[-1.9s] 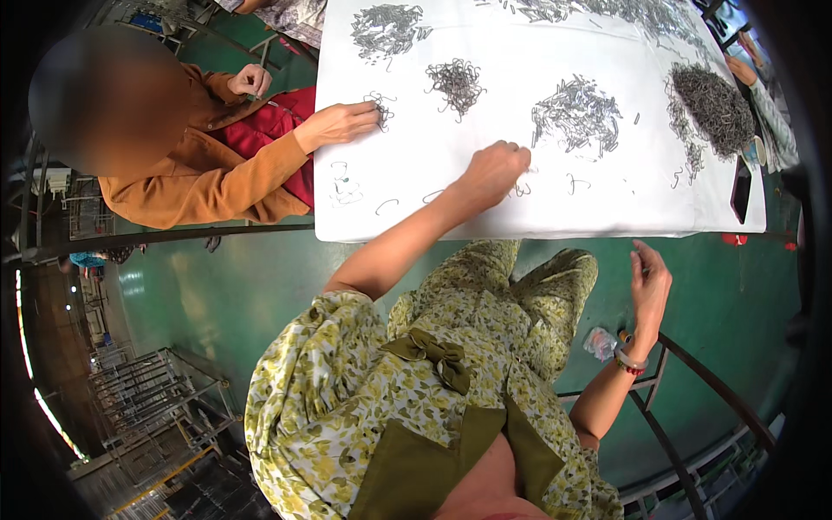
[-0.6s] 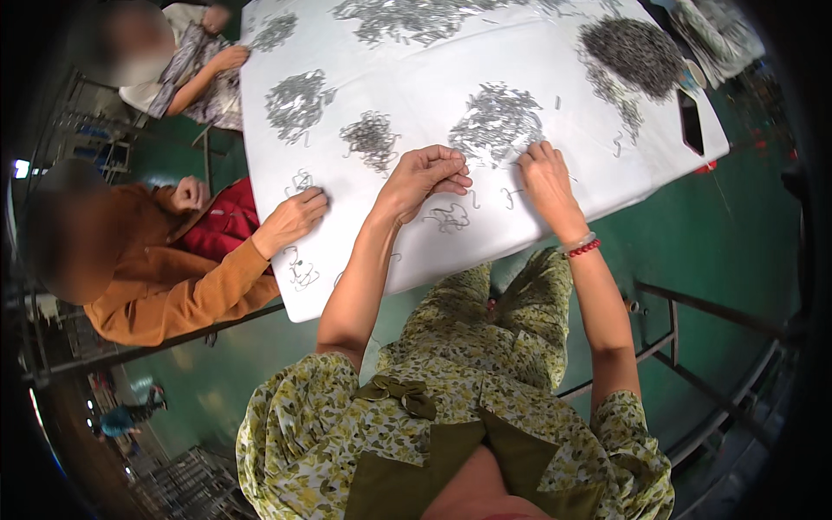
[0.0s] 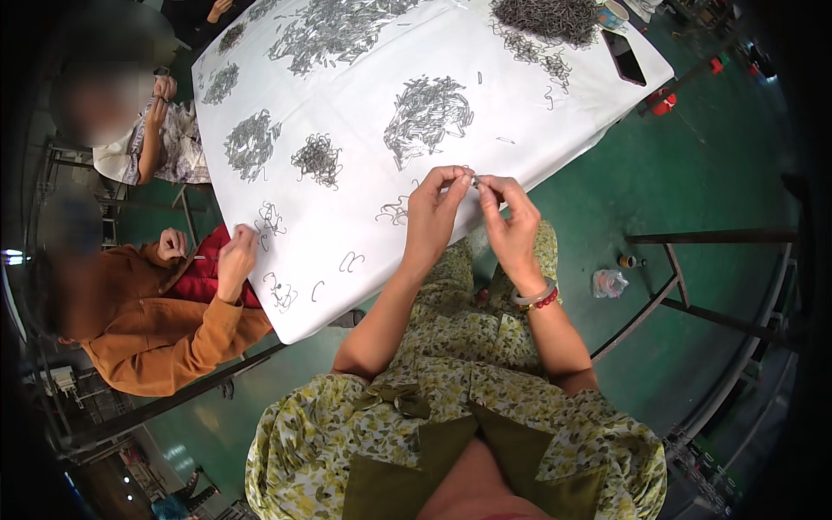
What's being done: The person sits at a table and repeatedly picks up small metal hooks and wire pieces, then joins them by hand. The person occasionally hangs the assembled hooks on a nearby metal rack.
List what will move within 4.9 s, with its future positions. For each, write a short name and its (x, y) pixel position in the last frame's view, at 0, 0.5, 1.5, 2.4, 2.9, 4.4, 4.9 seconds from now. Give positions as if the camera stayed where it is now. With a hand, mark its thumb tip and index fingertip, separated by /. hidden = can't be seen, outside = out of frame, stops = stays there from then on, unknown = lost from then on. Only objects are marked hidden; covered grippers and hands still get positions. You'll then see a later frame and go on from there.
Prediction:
chain of linked metal hooks: (473, 181) (473, 187) (500, 188) (537, 203) (548, 208) (497, 219) (502, 195)
small clear plastic sleeve: (504, 139) (508, 143) (498, 183) hidden hidden hidden hidden
left hand: (465, 179)/(469, 177) (467, 191)/(467, 189) (492, 201)/(491, 188) (349, 164)/(348, 162) (346, 146)/(345, 146) (486, 226)/(486, 221) (494, 206)/(496, 199)
right hand: (482, 190)/(485, 179) (524, 144)/(522, 133) (509, 184)/(508, 177) (546, 202)/(545, 192) (553, 212)/(568, 181) (471, 140)/(474, 135) (508, 193)/(508, 191)

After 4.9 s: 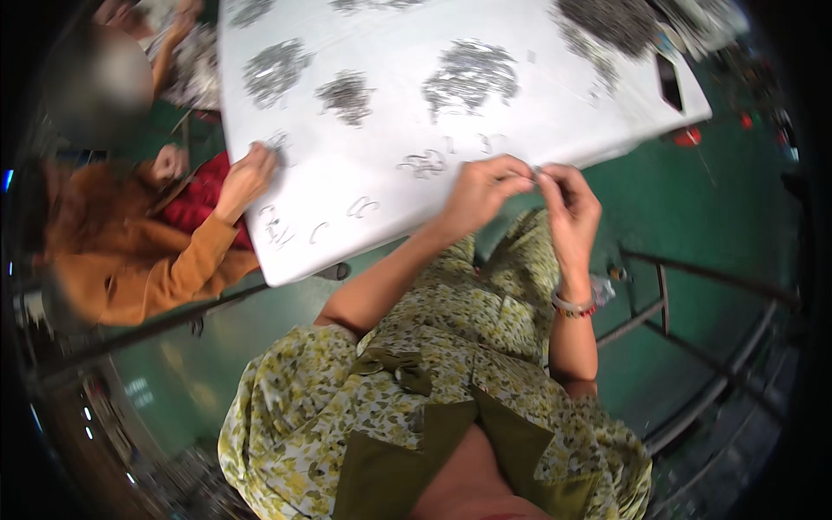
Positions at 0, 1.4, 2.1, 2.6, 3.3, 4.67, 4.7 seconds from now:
chain of linked metal hooks: (536, 175) (576, 203) (564, 194) (554, 201) (542, 197) (547, 186) (547, 187)
small clear plastic sleeve: hidden hidden hidden hidden (540, 118) (552, 181) (552, 180)
left hand: (525, 185)/(527, 178) (354, 92)/(354, 89) (557, 199)/(559, 190) (539, 205)/(540, 198) (534, 198)/(533, 192) (538, 195)/(542, 188) (537, 194)/(541, 188)
right hand: (544, 176)/(543, 174) (591, 200)/(597, 183) (560, 201)/(569, 188) (548, 123)/(540, 104) (545, 128)/(543, 111) (557, 188)/(562, 183) (556, 187)/(561, 181)

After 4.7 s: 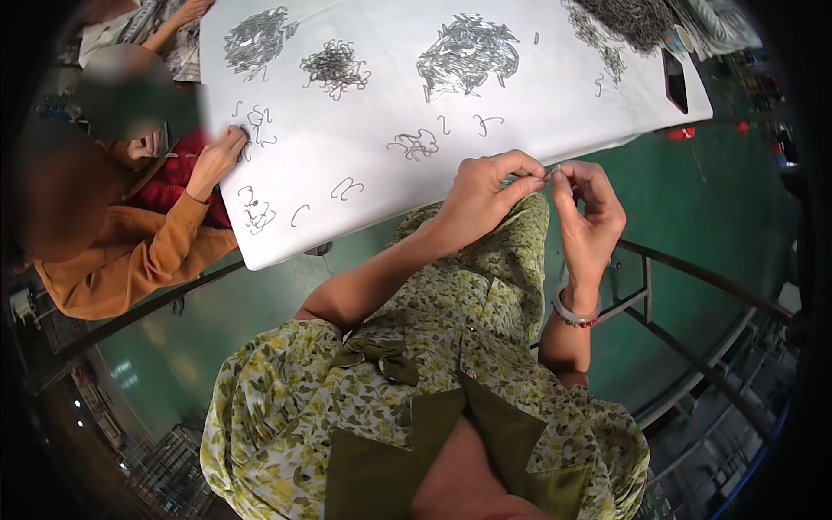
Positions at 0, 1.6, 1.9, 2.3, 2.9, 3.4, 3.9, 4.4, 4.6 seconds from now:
chain of linked metal hooks: (547, 177) (558, 193) (556, 194) (565, 192) (555, 181) (547, 199) (541, 182) (549, 174) (546, 184)
small clear plastic sleeve: hidden hidden hidden hidden hidden hidden (545, 133) (558, 168) hidden
small metal S-hook: hidden hidden hidden (382, 57) (555, 174) hidden hidden hidden hidden
left hand: (536, 183)/(541, 177) (351, 66)/(348, 64) (358, 74)/(359, 69) (382, 61)/(377, 62) (551, 177)/(553, 173) (535, 193)/(538, 188) (530, 187)/(531, 179) (535, 184)/(538, 175) (533, 189)/(536, 173)
right hand: (558, 178)/(564, 174) (573, 192)/(576, 184) (579, 197)/(580, 191) (569, 193)/(584, 173) (550, 188)/(561, 173) (526, 103)/(530, 91) (545, 138)/(544, 127) (560, 174)/(564, 167) (559, 186)/(565, 179)

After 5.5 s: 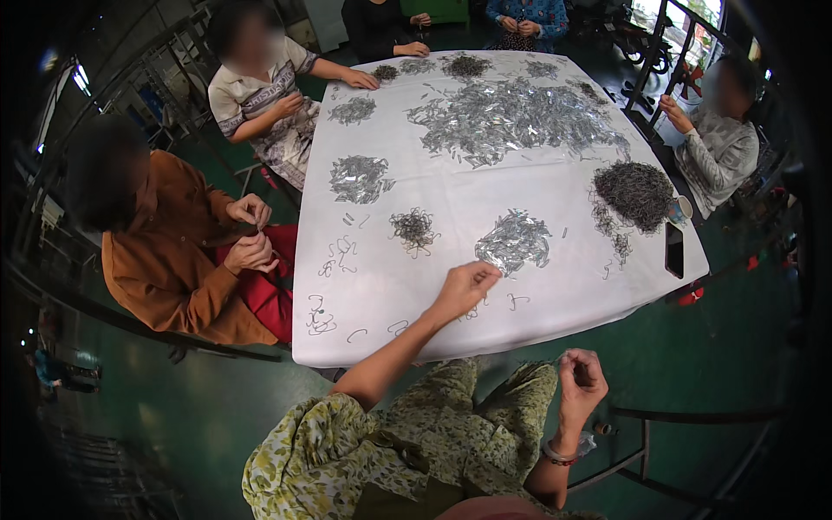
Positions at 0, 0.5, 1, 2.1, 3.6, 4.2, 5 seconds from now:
chain of linked metal hooks: (567, 363) (566, 353) (563, 355) (548, 354) (551, 352) (558, 353) (573, 363)
small clear plastic sleeve: hidden hidden hidden (561, 284) (558, 348) hidden hidden
left hand: (495, 278)/(497, 276) (558, 360)/(562, 354) (558, 356)/(562, 343) (542, 354)/(542, 349) (539, 360)/(542, 353) (544, 361)/(546, 356) (417, 254)/(411, 251)
right hand: (563, 359)/(569, 355) (560, 361)/(569, 353) (556, 361)/(567, 350) (562, 291)/(566, 279) (557, 353)/(561, 345) (567, 358)/(578, 341) (588, 360)/(590, 345)

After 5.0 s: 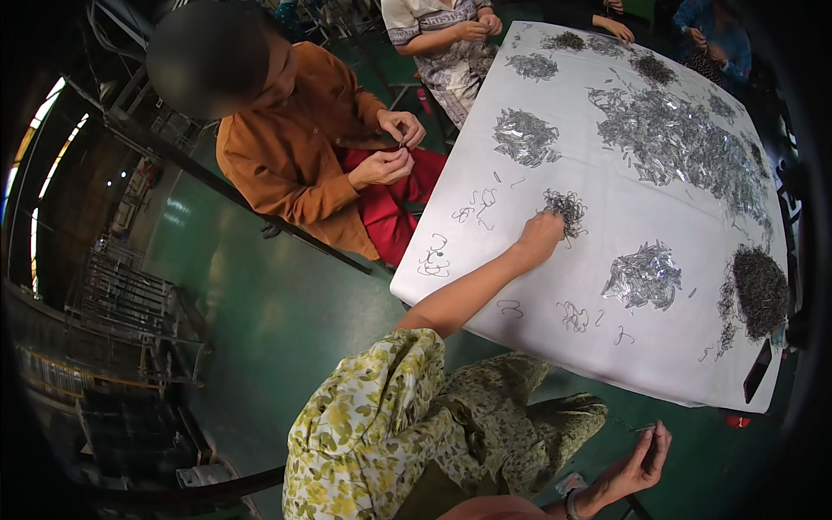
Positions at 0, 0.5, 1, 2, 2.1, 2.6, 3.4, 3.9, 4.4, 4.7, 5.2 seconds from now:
chain of linked metal hooks: (636, 428) (633, 422) (626, 420) (627, 422) (627, 423) (627, 433) (647, 436) (627, 430) (613, 414) stops
small metal S-hook: hidden hidden hidden (660, 342) (658, 303) (617, 215) (647, 434) hidden hidden hidden hidden
left hand: (559, 240)/(554, 234) (563, 215)/(562, 210) (580, 227)/(577, 231) (659, 347)/(656, 357) (656, 308)/(656, 316) (619, 219)/(621, 225) (638, 439)/(639, 431) (623, 427)/(628, 420) (608, 407)/(615, 407) stops
right hand: (648, 434)/(658, 421) (649, 431)/(662, 418) (644, 430)/(657, 417) (642, 437)/(653, 425) (643, 438)/(654, 426) (640, 442)/(652, 431) (638, 441)/(649, 433) (654, 379)/(659, 367) (633, 309)/(635, 304) (631, 305)/(632, 302) (659, 330)/(661, 324)

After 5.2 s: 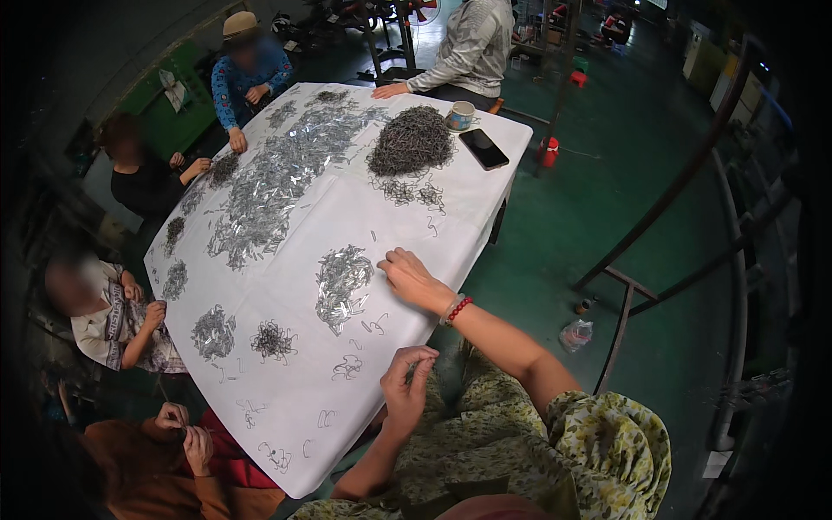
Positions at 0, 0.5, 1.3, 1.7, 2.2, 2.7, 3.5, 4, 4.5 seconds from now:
chain of linked metal hooks: (435, 354) (442, 354) (434, 344) (436, 326) (434, 334) (428, 352) (441, 348) (445, 330) (447, 329)
left hand: (428, 358)/(429, 354) (433, 357)/(434, 355) (428, 345)/(427, 341) (431, 333)/(431, 327) (433, 347)/(430, 335) (283, 357)/(281, 358) (280, 336)/(280, 341) (424, 339)/(427, 333) (439, 339)/(434, 330)
right hand: (393, 278)/(389, 274) (420, 282)/(417, 279) (446, 319)/(440, 312) (446, 334)/(444, 323) (438, 337)/(435, 327) (442, 335)/(435, 335) (449, 333)/(443, 307) (454, 336)/(447, 324) (453, 336)/(448, 324)

